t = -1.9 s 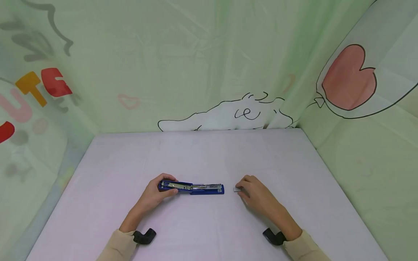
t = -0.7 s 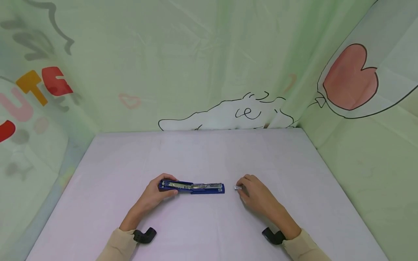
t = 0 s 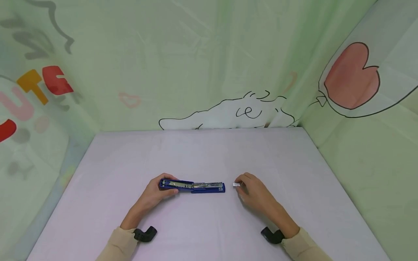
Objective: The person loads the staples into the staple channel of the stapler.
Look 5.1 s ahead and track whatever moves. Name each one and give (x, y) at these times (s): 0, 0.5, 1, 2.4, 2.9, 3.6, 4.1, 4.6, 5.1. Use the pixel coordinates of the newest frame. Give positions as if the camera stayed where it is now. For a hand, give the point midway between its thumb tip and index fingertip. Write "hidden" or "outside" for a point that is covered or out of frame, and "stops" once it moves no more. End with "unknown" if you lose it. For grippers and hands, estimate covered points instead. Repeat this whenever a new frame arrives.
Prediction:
silver strip of staples: (237, 185) (235, 184) (231, 184) (225, 185) (224, 185) (222, 183) stops
right hand: (245, 186) (243, 185) (241, 185) (234, 186) (233, 186) (232, 184) (230, 184) stops

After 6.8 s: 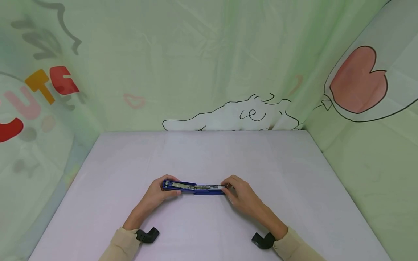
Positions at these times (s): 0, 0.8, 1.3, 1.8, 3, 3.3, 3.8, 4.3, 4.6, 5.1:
blue stapler: (195, 188) (195, 189) (195, 189) (196, 189) (198, 187) (200, 187) (204, 186) (206, 187) stops
left hand: (190, 187) (190, 187) (190, 187) (190, 186) (198, 184) (200, 183) (205, 183) (207, 182) (210, 182) (214, 182)

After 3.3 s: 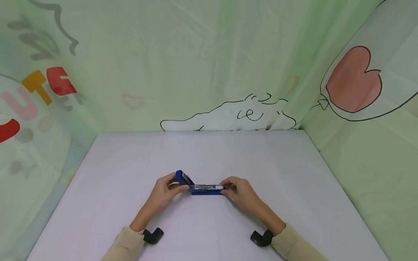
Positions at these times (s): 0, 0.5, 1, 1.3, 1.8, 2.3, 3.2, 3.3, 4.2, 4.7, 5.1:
blue stapler: (198, 187) (202, 186) (203, 187) (205, 186) (206, 186) (207, 186) (208, 186) stops
left hand: (198, 183) (203, 182) (205, 182) (207, 182) (211, 182) (214, 183) (217, 183) (218, 183) (220, 185) stops

